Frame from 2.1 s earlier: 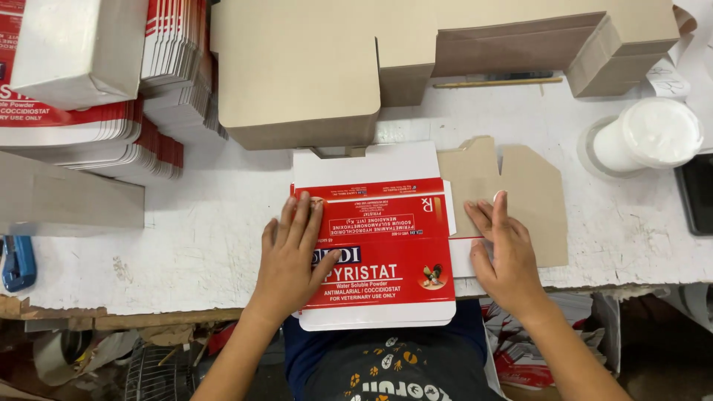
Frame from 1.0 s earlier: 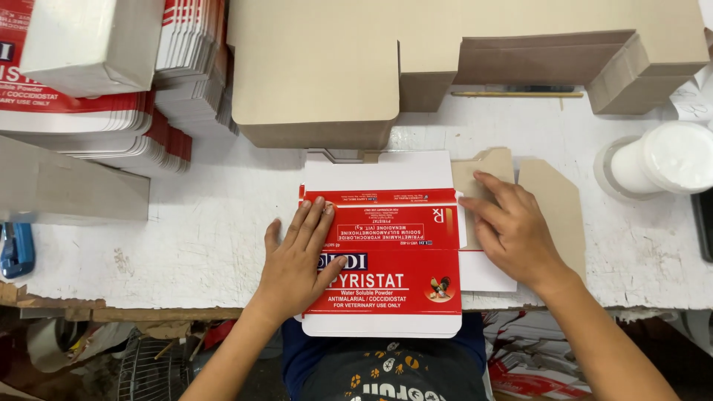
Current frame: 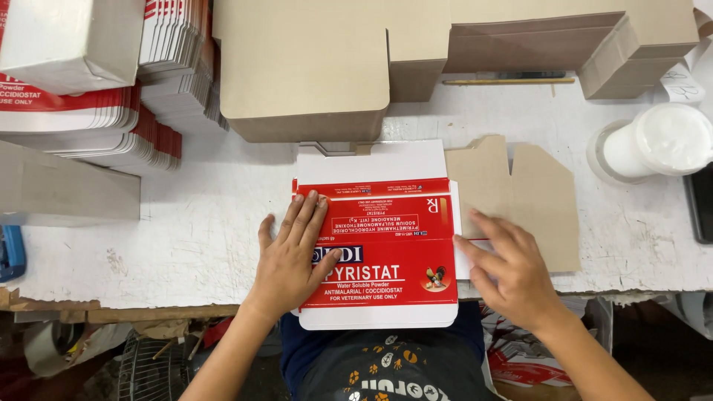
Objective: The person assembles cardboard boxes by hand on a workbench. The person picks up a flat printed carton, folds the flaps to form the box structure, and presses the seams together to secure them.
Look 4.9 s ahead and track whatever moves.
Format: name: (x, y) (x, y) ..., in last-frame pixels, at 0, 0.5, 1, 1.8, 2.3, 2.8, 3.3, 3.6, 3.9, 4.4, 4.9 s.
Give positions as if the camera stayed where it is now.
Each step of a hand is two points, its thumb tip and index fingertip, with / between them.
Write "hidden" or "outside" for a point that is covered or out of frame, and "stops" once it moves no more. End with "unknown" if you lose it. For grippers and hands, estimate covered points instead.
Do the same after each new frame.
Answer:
red printed Pyristat carton: (412, 236) (399, 236) (397, 237) (392, 239) (395, 239) (397, 241) (396, 242) (389, 312) hidden hidden hidden
red printed Pyristat carton: (419, 26) (419, 26) (419, 26) (419, 26) (414, 1) outside (444, 68) (409, 198) (422, 238) (418, 239) (416, 249)
left hand: (338, 253)/(321, 201) (338, 253)/(320, 202) (338, 253)/(320, 202) (372, 166)/(330, 131) (260, 95)/(220, 59) (438, 1)/outside (360, 85)/(335, 40) (324, 217)/(300, 177) (339, 252)/(321, 202) (358, 261)/(333, 210) (357, 274)/(326, 193)
right hand: (472, 265)/(456, 242) (485, 239)/(499, 185) (467, 234)/(480, 188) (467, 230)/(483, 184) (465, 233)/(483, 186) (476, 235)/(496, 181) (471, 231)/(552, 189) (467, 230)/(552, 198) (476, 236)/(522, 186) (478, 251)/(517, 179) (531, 221)/(581, 159)

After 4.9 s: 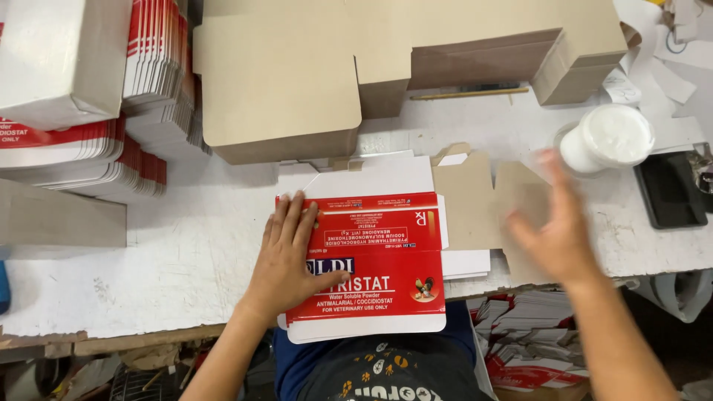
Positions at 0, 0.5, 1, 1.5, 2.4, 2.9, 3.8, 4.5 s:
red printed Pyristat carton: (399, 247) (397, 242) (393, 245) (393, 246) (394, 247) (387, 246) (381, 244) (380, 248)
left hand: (347, 278)/(312, 202) (342, 272)/(316, 222) (363, 340)/(347, 274) (365, 349)/(344, 274) (365, 351)/(346, 275) (358, 347)/(346, 276) (366, 352)/(342, 268) (255, 128)/(196, 113)
right hand: (508, 216)/(547, 154) (587, 169)/(629, 145) (621, 173)/(628, 150) (455, 223)/(444, 205) (459, 262)/(440, 251) (498, 230)/(510, 174) (441, 234)/(463, 188) (437, 237)/(461, 187)

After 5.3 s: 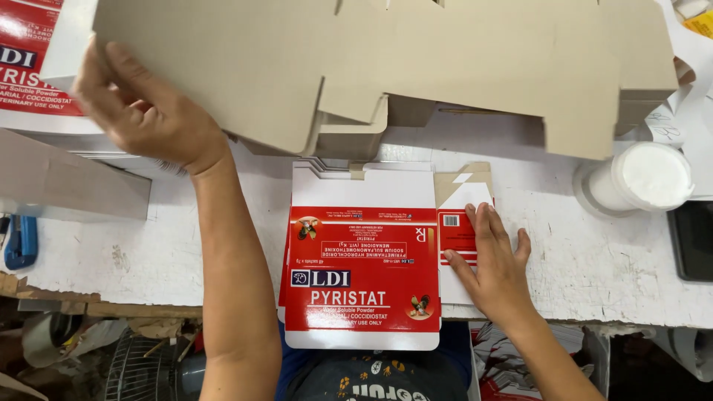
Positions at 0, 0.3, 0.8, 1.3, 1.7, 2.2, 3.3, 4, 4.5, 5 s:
red printed Pyristat carton: (373, 50) (400, 40) (443, 78) (406, 258) (408, 255) (409, 256) (410, 255) (397, 254) stops
left hand: (120, 47)/(112, 36) (350, 65)/(332, 40) (368, 91)/(342, 47) (328, 261)/(311, 217) (354, 272)/(324, 217) (356, 275)/(327, 216) (356, 272)/(327, 217) (356, 273)/(326, 218) (356, 271)/(326, 216) (263, 133)/(236, 105)
right hand: (448, 254)/(482, 205) (449, 254)/(489, 204) (453, 247)/(538, 204) (458, 257)/(509, 205) (456, 269)/(503, 198) (463, 239)/(450, 219) (468, 283)/(449, 261) (459, 255)/(478, 209) stops

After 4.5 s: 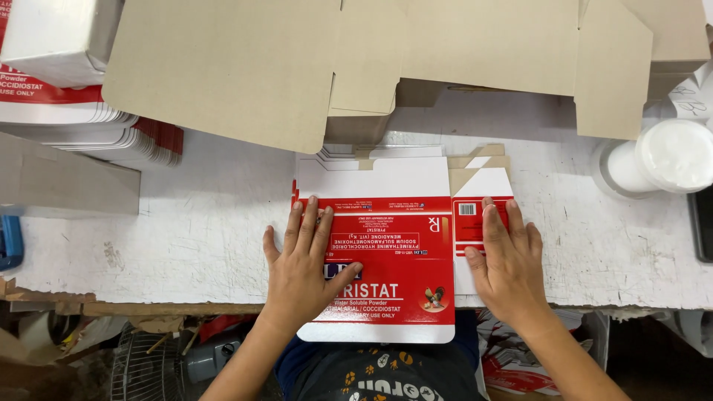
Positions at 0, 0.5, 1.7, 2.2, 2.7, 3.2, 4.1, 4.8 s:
red printed Pyristat carton: (377, 50) (377, 50) (458, 73) (423, 251) (419, 247) stops
left hand: (360, 267)/(327, 210) (254, 123)/(223, 92) (379, 93)/(354, 29) (340, 272)/(312, 225) (355, 264)/(330, 213) (360, 269)/(331, 213) stops
right hand: (467, 250)/(491, 204) (464, 250)/(490, 200) (464, 250)/(550, 196) (477, 244)/(542, 200) (473, 252)/(505, 209) (481, 250)/(496, 192) (485, 242)/(467, 221) (488, 274)/(481, 243)

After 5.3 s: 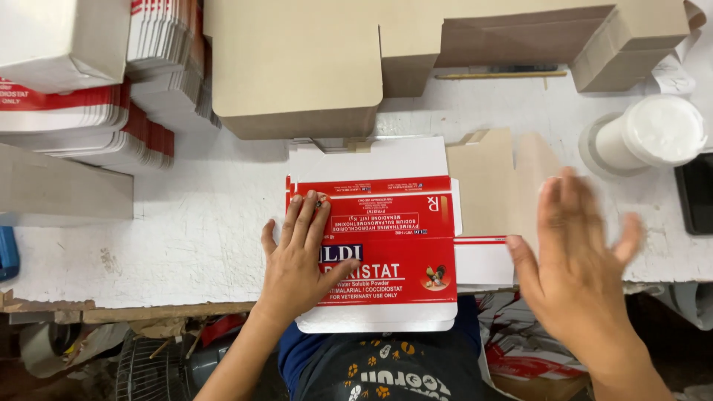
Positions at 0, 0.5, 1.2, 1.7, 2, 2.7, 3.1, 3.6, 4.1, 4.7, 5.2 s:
red printed Pyristat carton: (410, 231) (414, 238) (413, 248) (414, 241) (409, 240) (393, 235) (395, 232) (394, 230) (393, 233) (389, 233) (388, 236)
left hand: (355, 258)/(324, 203) (373, 336)/(373, 266) (375, 348)/(368, 278) (370, 339)/(367, 276) (376, 345)/(365, 278) (355, 281)/(325, 222) (357, 280)/(329, 220) (366, 235)/(347, 202) (444, 193)/(415, 173) (455, 246)/(453, 197) (454, 250)/(453, 200)
right hand: (510, 245)/(554, 179) (488, 252)/(505, 199) (491, 216)/(482, 180) (492, 248)/(465, 235) (594, 220)/(598, 173) (457, 228)/(481, 175) (457, 227)/(481, 176) (455, 225)/(479, 174) (458, 224)/(479, 174) (463, 222)/(484, 172) (467, 209)/(497, 145)

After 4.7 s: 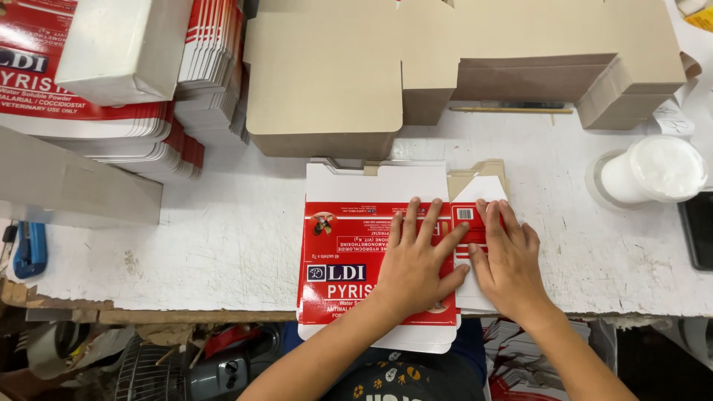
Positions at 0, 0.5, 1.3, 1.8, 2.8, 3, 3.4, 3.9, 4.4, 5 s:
red printed Pyristat carton: (401, 254) (400, 257) (399, 260) (394, 260) (399, 265) (388, 297) hidden hidden hidden hidden
red printed Pyristat carton: (430, 41) (430, 41) (430, 41) (425, 44) (429, 100) (426, 171) (427, 251) stops
left hand: (465, 270)/(464, 223) (464, 274)/(464, 226) (387, 197)/(360, 162) (290, 122)/(259, 96) (349, 119)/(332, 75) (340, 177)/(328, 127) (351, 255)/(341, 213) (368, 261)/(336, 213) (378, 256)/(341, 207) (380, 272)/(347, 211)
right hand: (473, 247)/(494, 201) (478, 236)/(508, 177) (479, 246)/(497, 210) (474, 247)/(495, 206) (472, 243)/(544, 207) (471, 240)/(557, 214) (486, 248)/(507, 191) (479, 265)/(504, 197) stops

